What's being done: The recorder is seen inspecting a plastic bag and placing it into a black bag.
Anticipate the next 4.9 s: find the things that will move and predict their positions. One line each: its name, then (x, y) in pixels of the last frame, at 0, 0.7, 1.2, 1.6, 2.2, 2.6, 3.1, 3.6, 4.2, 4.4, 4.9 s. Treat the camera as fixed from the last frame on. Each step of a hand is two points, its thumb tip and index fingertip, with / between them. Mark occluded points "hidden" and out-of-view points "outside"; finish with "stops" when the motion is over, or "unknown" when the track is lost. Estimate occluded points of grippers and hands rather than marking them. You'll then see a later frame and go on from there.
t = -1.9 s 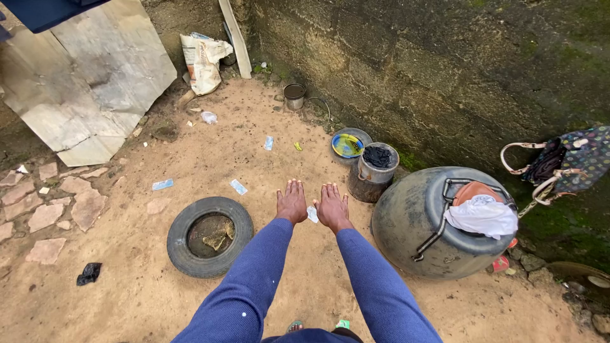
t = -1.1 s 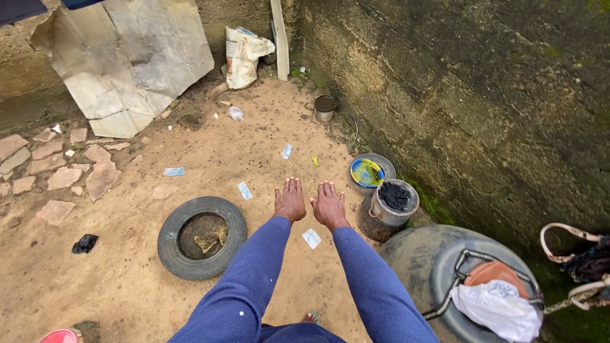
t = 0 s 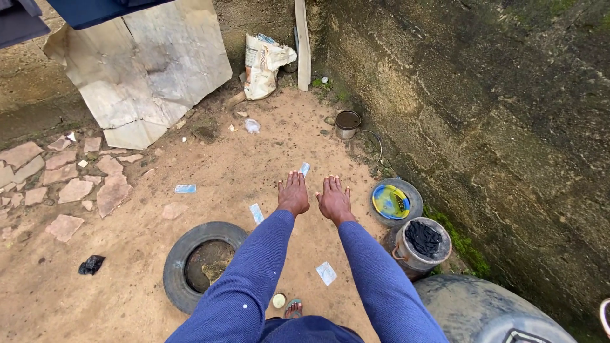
left hand: (307, 195)/(299, 171) (284, 174)/(276, 152) (289, 152)/(278, 133) (290, 141)/(276, 125) (273, 120)/(262, 105) (267, 110)/(257, 96) (268, 101)/(258, 90) (273, 96)/(261, 88) (268, 95)/(258, 90) (264, 97)/(257, 93) (258, 97)/(251, 94)
right hand: (316, 192)/(327, 176) (295, 166)/(303, 150) (299, 143)/(303, 130) (296, 135)/(300, 121) (277, 113)/(282, 102) (271, 104)/(275, 96) (270, 98)/(273, 90) (273, 99)/(273, 91) (269, 95)/(271, 89) (264, 97)/(268, 91) (257, 96)/(261, 90)

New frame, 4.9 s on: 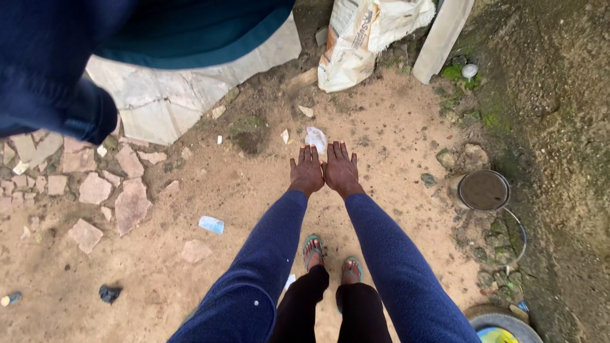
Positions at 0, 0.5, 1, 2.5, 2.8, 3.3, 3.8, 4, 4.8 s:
translucent white plastic bag: (315, 139) (315, 139) (315, 139) (315, 139) (319, 141) (321, 139) (338, 133) (344, 133) (355, 134)
left hand: (322, 163)/(313, 146) (320, 145)/(312, 128) (320, 118)/(309, 102) (328, 168)/(319, 153) (326, 164)/(319, 153) (332, 163)/(319, 149) (341, 155)/(341, 149) (343, 149)/(342, 149) (356, 133)/(347, 131)
right hand: (321, 161)/(331, 143) (322, 142)/(331, 126) (319, 117)/(324, 101) (334, 152)/(332, 140) (333, 153)/(333, 143) (334, 152)/(341, 146) (344, 140)/(345, 139) (353, 139)/(351, 139) (367, 138)/(364, 138)

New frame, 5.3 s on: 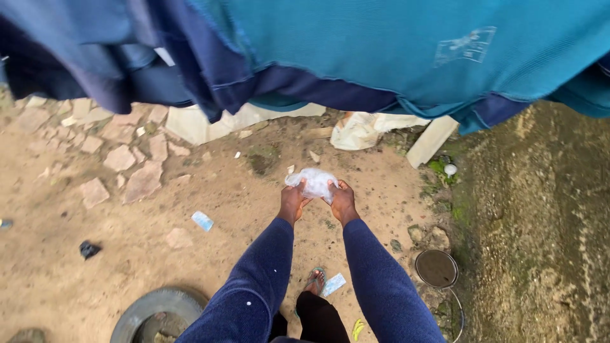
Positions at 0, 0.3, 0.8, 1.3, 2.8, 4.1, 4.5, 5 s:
translucent white plastic bag: (314, 182) (286, 188) (230, 211) (177, 235) outside outside outside outside
left hand: (304, 179)/(307, 179) (272, 189)/(279, 188) (214, 216)/(225, 213) (157, 244)/(174, 237) outside outside outside outside
right hand: (329, 180)/(328, 181) (304, 181)/(303, 184) (249, 198)/(247, 202) (197, 217)/(196, 220) outside outside outside outside

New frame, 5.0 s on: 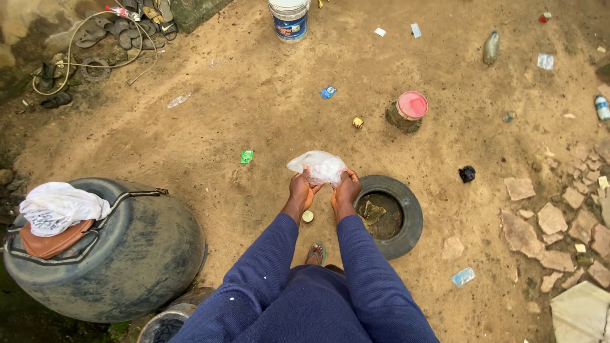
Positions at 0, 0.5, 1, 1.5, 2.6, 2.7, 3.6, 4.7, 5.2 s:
translucent white plastic bag: (318, 167) (317, 153) (292, 129) (271, 108) (309, 67) (313, 65) (327, 31) (355, 0) outside
left hand: (305, 166)/(315, 167) (301, 152)/(312, 153) (276, 127)/(290, 129) (255, 104)/(268, 109) (293, 61)/(304, 67) (297, 58)/(308, 65) (315, 24)/(325, 33) outside/(351, 2) outside
right hand: (345, 169)/(343, 168) (344, 154)/(341, 152) (318, 130)/(315, 129) (296, 110)/(294, 108) (331, 71)/(331, 70) (335, 70)/(335, 68) (347, 36)/(346, 36) (374, 4)/(373, 5) outside

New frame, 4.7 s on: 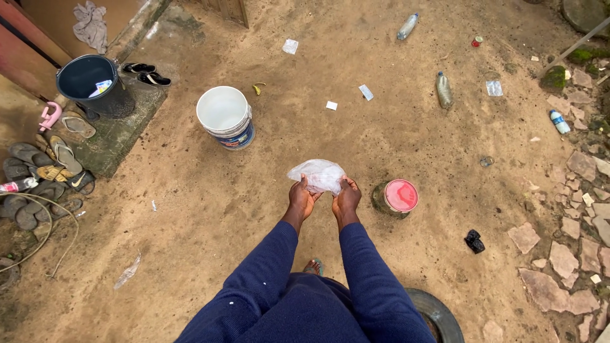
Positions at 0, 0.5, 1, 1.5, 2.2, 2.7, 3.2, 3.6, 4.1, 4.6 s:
translucent white plastic bag: (318, 175) (331, 159) (329, 128) (324, 112) (344, 76) (361, 64) (362, 50) (357, 31) (362, 20) outside
left hand: (302, 173)/(313, 174) (316, 156)/(326, 158) (313, 122)/(325, 126) (309, 106)/(319, 112) (330, 70)/(339, 76) (347, 58)/(356, 64) (349, 44)/(357, 51) (344, 24)/(352, 32) (350, 13)/(358, 21) outside
right hand: (344, 176)/(342, 177) (357, 162)/(355, 161) (353, 133)/(351, 132) (347, 118)/(345, 118) (368, 78)/(365, 78) (384, 67)/(381, 67) (384, 55)/(381, 55) (378, 36)/(377, 35) (383, 24)/(382, 24) outside

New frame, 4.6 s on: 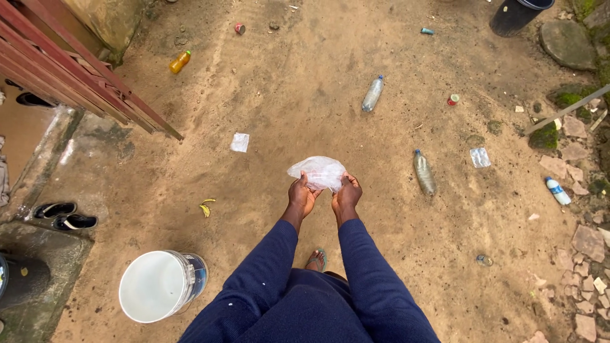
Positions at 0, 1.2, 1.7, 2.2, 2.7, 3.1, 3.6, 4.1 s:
translucent white plastic bag: (319, 172) (297, 112) (297, 96) (314, 69) (325, 58) (326, 41) (322, 18) (321, 7)
left hand: (300, 170)/(313, 170) (289, 109)/(295, 110) (288, 95)/(294, 97) (303, 65)/(311, 69) (315, 52)/(323, 58) (316, 35)/(323, 41) (311, 10)/(319, 17) outside/(319, 6)
right hand: (346, 174)/(344, 173) (321, 118)/(320, 116) (321, 99)/(318, 98) (338, 73)/(336, 72) (349, 62)/(347, 60) (349, 47)/(347, 46) (343, 25)/(342, 25) (343, 12)/(341, 12)

